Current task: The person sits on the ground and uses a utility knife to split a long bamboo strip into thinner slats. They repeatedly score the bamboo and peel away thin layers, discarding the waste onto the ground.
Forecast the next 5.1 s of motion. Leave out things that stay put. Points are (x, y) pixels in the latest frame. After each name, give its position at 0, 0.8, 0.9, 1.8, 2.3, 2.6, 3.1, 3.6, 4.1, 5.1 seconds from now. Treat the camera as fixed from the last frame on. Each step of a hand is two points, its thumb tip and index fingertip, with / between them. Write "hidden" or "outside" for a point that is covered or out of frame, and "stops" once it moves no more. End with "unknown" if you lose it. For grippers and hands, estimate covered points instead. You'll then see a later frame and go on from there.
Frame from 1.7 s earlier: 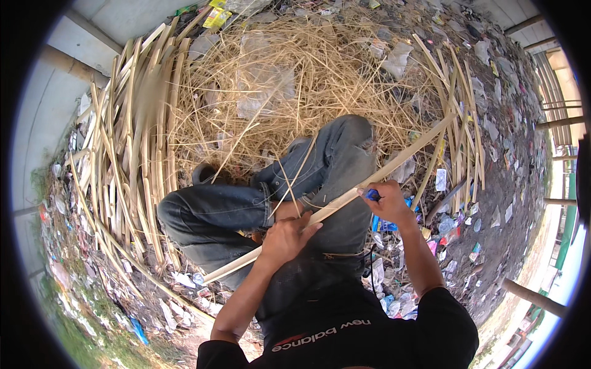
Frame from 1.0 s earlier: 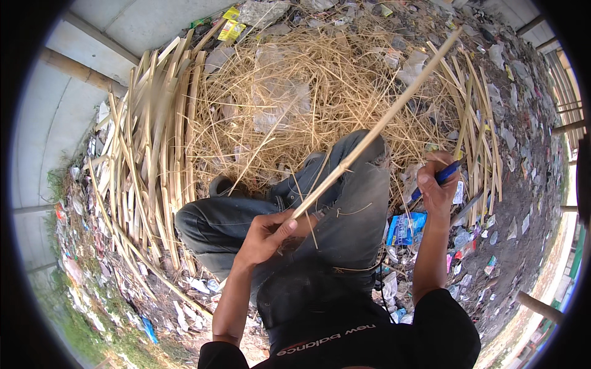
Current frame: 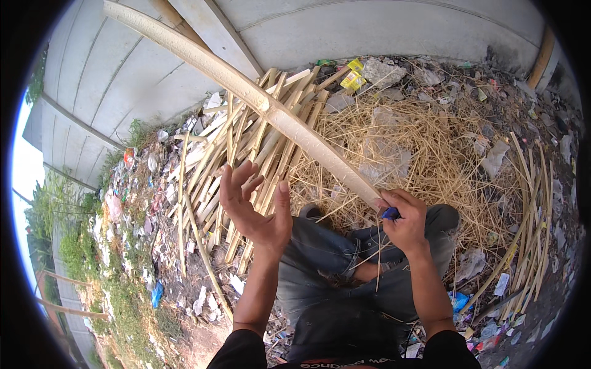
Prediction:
long bamboo strip: (263, 104) (337, 250) (340, 252) (347, 233) (342, 234) (333, 240) (321, 221) (338, 222) (359, 250) (316, 220)
blue utility knife: (391, 213) (419, 185) (411, 189) (355, 248) (360, 227) (372, 187) (386, 189) (347, 236) (423, 170) (397, 210)
left hand: (281, 184)/(226, 168) (308, 267)/(314, 257) (317, 278)/(324, 260) (343, 251)/(346, 240) (336, 254)/(340, 247) (324, 266)/(334, 262) (316, 250)/(322, 241) (336, 244)/(338, 239) (325, 299)/(330, 282) (302, 264)/(318, 260)
right hand: (385, 214)/(380, 191) (406, 189)/(416, 190) (400, 192)/(405, 196) (350, 251)/(363, 248) (350, 231)/(370, 230) (364, 188)/(380, 196) (380, 196)/(388, 188) (342, 241)/(362, 239) (420, 170)/(428, 182) (401, 218)/(401, 214)

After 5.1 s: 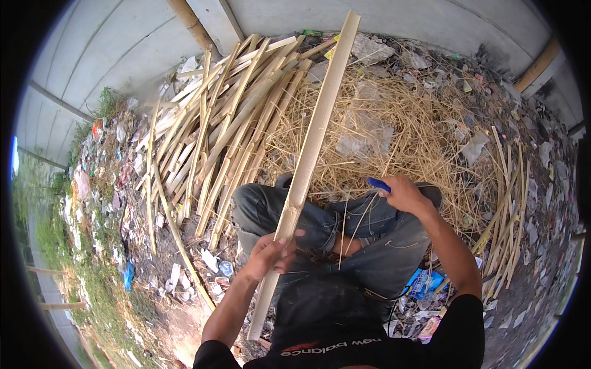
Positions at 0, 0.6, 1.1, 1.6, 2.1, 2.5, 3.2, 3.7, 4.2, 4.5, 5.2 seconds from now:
long bamboo strip: (299, 189) (326, 190) (329, 222) (321, 215) (306, 209) (323, 190) (330, 224) (298, 217) (318, 189) (318, 193) (326, 213)
blue utility knife: (380, 184) (334, 202) (378, 150) (365, 159) (453, 126) (347, 179) (395, 142) (465, 133) (347, 187) (329, 201) (438, 129)
left hand: (284, 237)/(300, 232) (313, 229)/(326, 229) (305, 267)/(317, 266) (302, 256)/(312, 256) (276, 264)/(286, 264) (303, 233)/(315, 233) (304, 268)/(315, 266) (274, 270)/(285, 271) (300, 237)/(310, 233) (303, 234)/(307, 225) (296, 266)/(302, 257)
right hand: (383, 193)/(383, 189) (329, 207)/(347, 210) (373, 152)/(388, 168) (361, 158)/(373, 169) (451, 121)/(451, 142) (342, 183)/(353, 189) (391, 141)/(401, 156) (464, 128)/(463, 149) (341, 191)/(356, 196) (327, 201)/(346, 204) (437, 130)/(436, 153)

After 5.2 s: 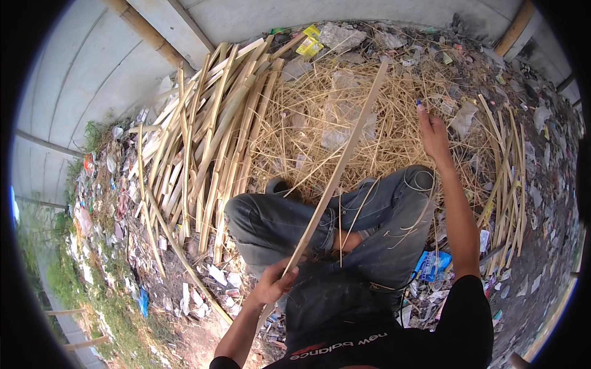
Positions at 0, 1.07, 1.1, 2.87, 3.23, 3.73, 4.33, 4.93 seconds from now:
long bamboo strip: (319, 212) (320, 208) (321, 209) (286, 203) (295, 178) (296, 183) (320, 183) (325, 213)
blue utility knife: (421, 107) (358, 146) (366, 136) (393, 146) (356, 188) (363, 209) (337, 197) (418, 105)
left hand: (297, 270)/(303, 260) (303, 262)/(313, 252) (302, 266)/(311, 257) (283, 257)/(279, 246) (309, 217)/(302, 207) (309, 208)/(299, 195) (314, 224)/(305, 203) (299, 265)/(295, 247)
right hand: (420, 109)/(424, 132) (355, 150)/(369, 157) (367, 135)/(379, 148) (393, 143)/(405, 150) (353, 196)/(370, 188) (366, 213)/(383, 206) (333, 205)/(350, 200) (415, 107)/(422, 128)

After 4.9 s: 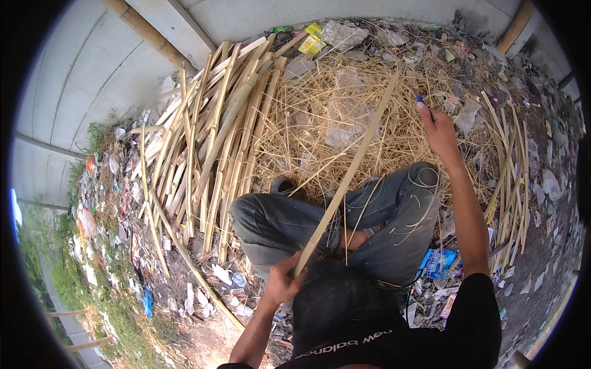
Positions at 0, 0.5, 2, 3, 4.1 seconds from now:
long bamboo strip: (330, 212) (316, 188) (340, 193) (324, 185) (342, 195)
blue utility knife: (421, 102) (331, 206) (385, 133) (336, 196) (438, 90)
left hand: (304, 265)/(300, 246) (310, 235)/(301, 217) (315, 258)/(317, 240) (319, 230)/(316, 213) (303, 263)/(299, 241)
right hand: (418, 105)/(424, 125) (329, 212)/(346, 206) (364, 141)/(370, 146) (334, 199)/(348, 197) (431, 92)/(431, 113)

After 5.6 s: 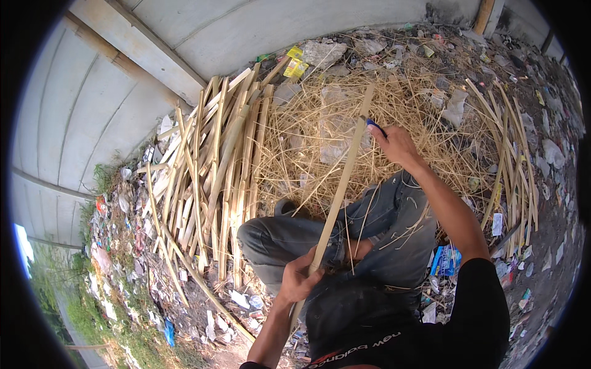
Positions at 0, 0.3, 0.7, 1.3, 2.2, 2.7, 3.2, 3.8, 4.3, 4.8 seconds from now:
long bamboo strip: (333, 212) (339, 216) (332, 207) (327, 195) (310, 199) (324, 217) (293, 220) (309, 210) (332, 232) (309, 206)
blue utility knife: (375, 127) (418, 103) (372, 131) (343, 176) (323, 232) (360, 150) (418, 98) (322, 228) (419, 92) (330, 210)
left hand: (322, 270)/(318, 246) (311, 292)/(312, 271) (312, 277)/(314, 255) (316, 247)/(316, 242) (312, 241)/(297, 222) (320, 258)/(306, 242) (301, 266)/(295, 247) (314, 242)/(314, 219) (312, 297)/(312, 277) (315, 225)/(312, 213)
right hand: (371, 129)/(387, 146) (415, 99)/(407, 118) (353, 141)/(359, 153) (320, 193)/(339, 186) (321, 239)/(340, 236) (355, 157)/(372, 166) (415, 101)/(424, 120) (319, 236)/(342, 230) (413, 90)/(422, 115) (325, 215)/(348, 218)

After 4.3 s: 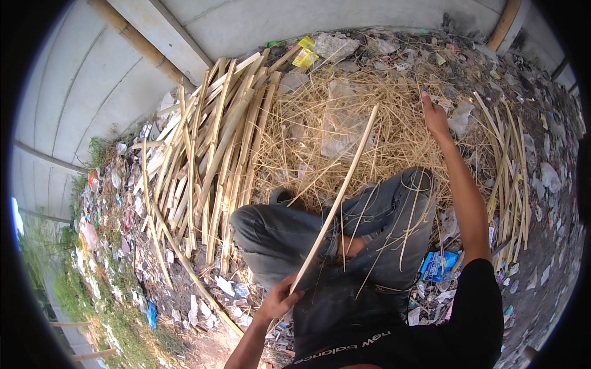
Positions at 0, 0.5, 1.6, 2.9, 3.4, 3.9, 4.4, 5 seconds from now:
long bamboo strip: (325, 227) (306, 198) (326, 227) (302, 203) (313, 204) (311, 205) (309, 203) (290, 180)
blue utility knife: (426, 97) (326, 205) (431, 108) (392, 122) (399, 92) (364, 140) (335, 170) (375, 125)
left hand: (300, 291)/(301, 270) (310, 218)/(307, 206) (303, 278)/(302, 271) (274, 266)/(264, 269) (273, 267)/(264, 267) (280, 261)/(274, 259) (293, 246)/(284, 251) (285, 225)/(279, 222)
right hand: (420, 94)/(426, 120) (321, 209)/(343, 214) (424, 103)/(424, 124) (388, 121)/(389, 132) (393, 91)/(406, 114) (359, 141)/(374, 159) (336, 162)/(350, 177) (369, 123)/(375, 146)

